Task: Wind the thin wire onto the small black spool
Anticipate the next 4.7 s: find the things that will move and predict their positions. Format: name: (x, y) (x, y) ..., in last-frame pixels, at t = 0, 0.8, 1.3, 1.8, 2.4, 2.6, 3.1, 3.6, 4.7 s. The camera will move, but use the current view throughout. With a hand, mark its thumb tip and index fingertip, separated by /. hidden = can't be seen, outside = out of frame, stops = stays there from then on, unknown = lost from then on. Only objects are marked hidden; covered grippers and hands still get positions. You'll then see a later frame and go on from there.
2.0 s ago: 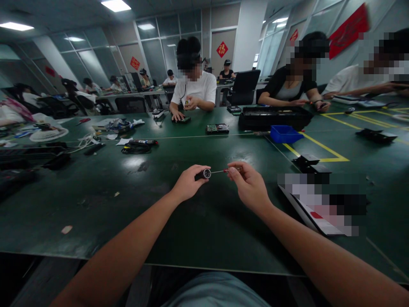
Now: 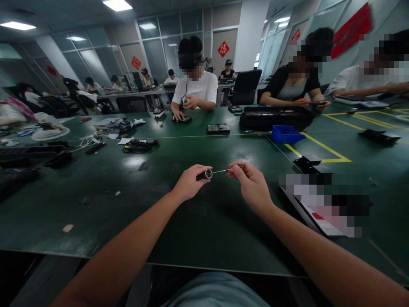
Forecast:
small black spool with silver rim: (207, 174) (208, 174) (208, 176) (207, 175) (207, 176) (207, 177) (208, 172) (208, 176) (194, 166)
left hand: (209, 179)/(213, 168) (208, 179)/(214, 168) (209, 180)/(215, 170) (208, 180)/(214, 169) (208, 181)/(213, 171) (208, 181)/(214, 170) (209, 177)/(215, 165) (209, 181)/(215, 169) (203, 165)/(202, 165)
right hand: (233, 165)/(230, 166) (236, 163)/(233, 166) (235, 164)/(231, 167) (229, 166)/(231, 175) (231, 167)/(226, 170) (233, 167)/(227, 168) (239, 160)/(234, 168) (237, 162)/(234, 167) (240, 161)/(236, 165)

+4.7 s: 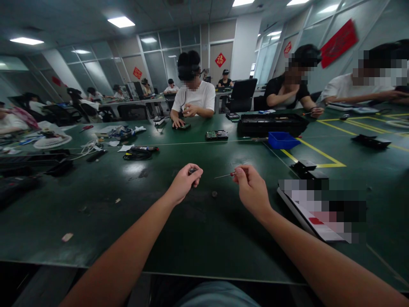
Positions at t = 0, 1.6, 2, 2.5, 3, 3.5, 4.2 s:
small black spool with silver rim: (193, 173) (72, 188) hidden hidden hidden (112, 159) (205, 182)
left hand: (202, 171)/(201, 171) (71, 185)/(72, 181) unknown
right hand: (238, 168)/(234, 171) (236, 170)/(231, 173) (233, 170)/(230, 175) (233, 170)/(230, 175) (233, 170)/(229, 175) (234, 170)/(230, 175) (230, 174)/(226, 173)

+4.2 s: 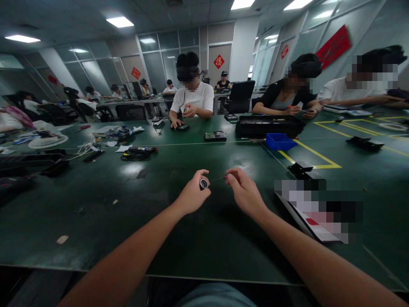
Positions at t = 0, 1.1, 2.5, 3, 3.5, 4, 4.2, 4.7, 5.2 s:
left hand: (206, 189)/(210, 174) (207, 188)/(211, 177) (208, 190)/(212, 179) (209, 189)/(215, 178) (211, 193)/(216, 181) (210, 193)/(215, 179) (210, 193)/(215, 180) (209, 194)/(213, 183) (206, 184)/(206, 174)
right hand: (228, 175)/(225, 174) (229, 172)/(229, 179) (230, 175)/(223, 176) (237, 167)/(231, 172) (236, 169)/(232, 174) (232, 172)/(229, 176) (231, 173)/(228, 177) (225, 179)/(222, 180) (228, 175)/(226, 177)

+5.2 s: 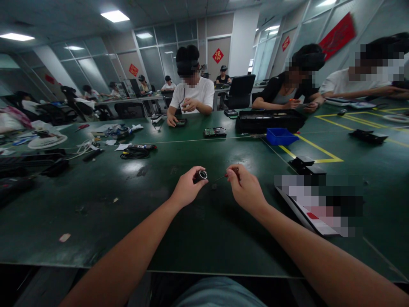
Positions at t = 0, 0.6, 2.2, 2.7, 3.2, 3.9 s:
small black spool with silver rim: (202, 175) (210, 182) (31, 195) (34, 193) (38, 192) (150, 157)
left hand: (206, 181)/(206, 170) (213, 185)/(215, 182) (39, 183)/(34, 184) unknown

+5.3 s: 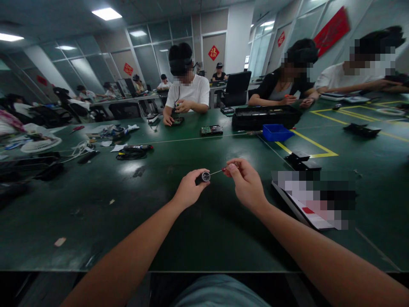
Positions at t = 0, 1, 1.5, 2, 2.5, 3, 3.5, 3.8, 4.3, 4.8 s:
thin metal pin tool with red handle: (224, 170) (223, 174) (221, 174) (225, 169) (224, 170) (220, 173) (220, 175) (218, 176) (222, 170) (225, 171)
right hand: (229, 164)/(227, 165) (225, 169)/(221, 171) (226, 169)/(220, 171) (233, 160)/(228, 164) (231, 163)/(227, 166) (221, 166)/(225, 177) (223, 166)/(219, 176) (223, 169)/(217, 175) (230, 161)/(225, 166) (230, 163)/(227, 168)

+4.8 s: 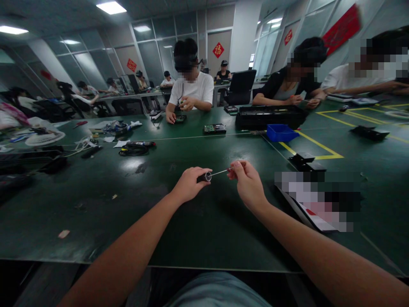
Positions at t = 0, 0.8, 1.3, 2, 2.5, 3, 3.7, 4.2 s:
right hand: (234, 161)/(230, 166) (227, 169)/(225, 166) (229, 166)/(224, 171) (235, 160)/(233, 167) (228, 162)/(229, 171) (228, 168)/(224, 170) (229, 163)/(227, 167) (235, 159)/(233, 165)

